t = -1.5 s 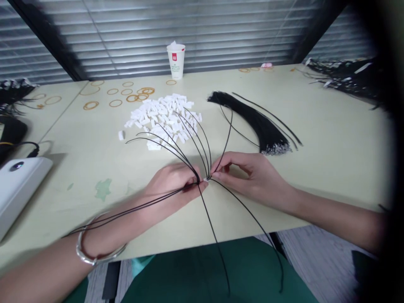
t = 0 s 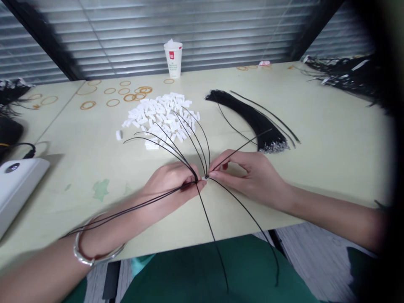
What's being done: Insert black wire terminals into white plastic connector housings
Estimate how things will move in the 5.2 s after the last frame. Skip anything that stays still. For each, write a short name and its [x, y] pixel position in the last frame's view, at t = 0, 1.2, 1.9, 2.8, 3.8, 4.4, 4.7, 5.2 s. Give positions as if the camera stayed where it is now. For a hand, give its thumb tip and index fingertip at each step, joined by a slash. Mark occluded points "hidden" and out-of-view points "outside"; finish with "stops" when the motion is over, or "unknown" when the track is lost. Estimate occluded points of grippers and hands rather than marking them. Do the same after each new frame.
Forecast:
black wire with metal terminal: [239, 149] [215, 223] [218, 227] [217, 225] [217, 222] stops
black wire with metal terminal: [233, 127] [233, 127] [231, 124] [181, 116] [197, 134] [248, 180] [290, 198] [290, 215]
right hand: [213, 174]/[211, 174] [224, 225]/[218, 227] [247, 137]/[250, 140] [217, 167]/[216, 167] [213, 173]/[214, 177] [217, 167]/[210, 168] [216, 175]/[212, 171] [220, 176]/[212, 178]

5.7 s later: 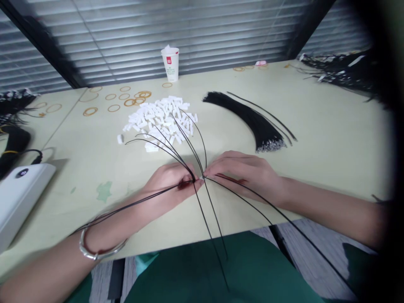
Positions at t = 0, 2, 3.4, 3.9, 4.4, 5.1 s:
white connector with many black wires: [198, 178] [198, 159] hidden hidden hidden hidden
white plastic connector housing: hidden hidden hidden hidden [144, 137] [180, 163]
black wire with metal terminal: hidden hidden hidden hidden [255, 87] [270, 105]
left hand: [200, 182]/[197, 185] [196, 177]/[187, 182] [147, 151]/[154, 146] [126, 159]/[122, 154] [147, 143]/[151, 144] [179, 166]/[185, 147]
right hand: [218, 177]/[209, 180] [193, 131]/[189, 141] [287, 102]/[282, 107] unknown

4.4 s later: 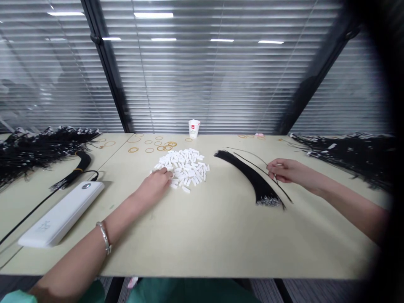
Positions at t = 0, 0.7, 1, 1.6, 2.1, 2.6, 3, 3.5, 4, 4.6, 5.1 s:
white plastic connector housing: [170, 174] [196, 200] [204, 211] [202, 210] [208, 217] [207, 217] [207, 214] [210, 220] [215, 233] stops
black wire with metal terminal: [254, 155] [261, 171] [274, 211] [266, 208] [257, 210] [256, 211] [257, 209] [264, 202] [255, 209] [259, 221] [259, 225]
left hand: [172, 179]/[173, 181] [196, 203]/[201, 189] [202, 213]/[209, 204] [200, 213]/[207, 213] [203, 216]/[208, 216] [205, 221]/[207, 220] [203, 214]/[207, 217] [206, 219]/[210, 217] [216, 250]/[210, 222] [213, 241]/[214, 226] [213, 242]/[214, 228]
right hand: [273, 163]/[271, 166] [216, 188]/[213, 191] [213, 199]/[211, 205] [215, 203]/[210, 209] [211, 208]/[208, 212] [211, 209]/[207, 213] [212, 209]/[208, 213] [213, 206]/[213, 211] [220, 226]/[219, 232] [227, 232]/[221, 236] [226, 232]/[220, 239]

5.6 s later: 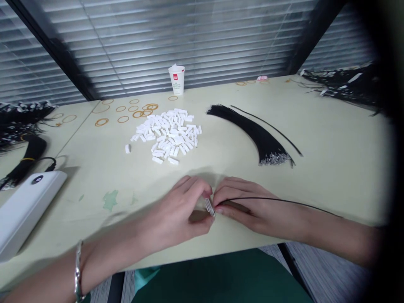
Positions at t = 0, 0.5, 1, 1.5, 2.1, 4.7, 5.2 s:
black wire with metal terminal: [278, 199] [269, 180] [267, 178] [270, 182] [257, 187] [266, 195] [246, 228]
black wire with metal terminal: hidden hidden hidden [268, 127] [268, 127] [258, 127] [255, 185]
left hand: [209, 216]/[211, 202] [208, 216]/[210, 202] [208, 217]/[211, 201] [208, 217]/[212, 200] [210, 216]/[213, 201] [204, 211]/[210, 194] [204, 211]/[210, 197]
right hand: [222, 209]/[214, 211] [224, 212]/[217, 215] [222, 214]/[215, 213] [221, 214]/[215, 214] [222, 218]/[217, 215] [233, 179]/[231, 177] [225, 213]/[214, 207]

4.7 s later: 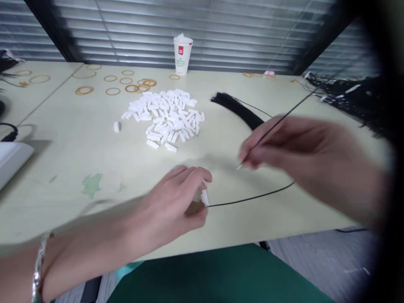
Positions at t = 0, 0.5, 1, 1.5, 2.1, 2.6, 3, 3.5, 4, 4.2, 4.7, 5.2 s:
black wire with metal terminal: [271, 193] [247, 226] [242, 225] [237, 229] [274, 215] [273, 218] [272, 217] [248, 223] [241, 221] [237, 219] [238, 218] [241, 226]
black wire with metal terminal: [287, 114] [270, 182] [261, 194] [249, 209] [293, 217] [282, 219] [279, 219] [257, 236] [256, 236] [255, 236] [252, 232] [250, 233]
black wire with metal terminal: [259, 109] [259, 109] [259, 109] [259, 109] [259, 109] [271, 116] [255, 118] [198, 125] [235, 145] [233, 192] [234, 202] [233, 205]
right hand: [242, 173]/[240, 170] [224, 208]/[214, 201] [225, 212]/[216, 203] [224, 214]/[211, 211] [287, 154]/[283, 143] [299, 134]/[314, 140] unknown

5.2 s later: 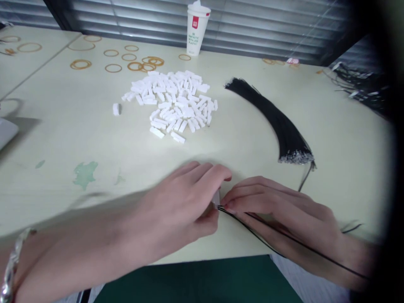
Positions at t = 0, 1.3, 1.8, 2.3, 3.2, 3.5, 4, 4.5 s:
white plastic connector housing: [217, 199] hidden [179, 133] [200, 174] [206, 183] [208, 188] stops
black wire with metal terminal: [259, 237] [284, 288] [137, 59] [88, 220] [118, 204] [128, 203] [132, 189] [132, 188]
black wire with metal terminal: [278, 252] [300, 291] [142, 59] [88, 216] [118, 202] [128, 201] [133, 187] [132, 185]
black wire with metal terminal: [297, 241] [311, 263] [147, 64] [82, 215] [118, 201] [131, 200] [136, 185] [137, 183]
pair of black wires: hidden hidden hidden hidden [257, 135] [258, 143] [275, 147] [280, 149]
left hand: [210, 204]/[229, 186] [199, 185]/[213, 200] [182, 124]/[183, 128] [217, 186]/[203, 174] [207, 192]/[203, 178] [212, 195]/[208, 184] [212, 195]/[212, 183] [212, 196]/[208, 186]

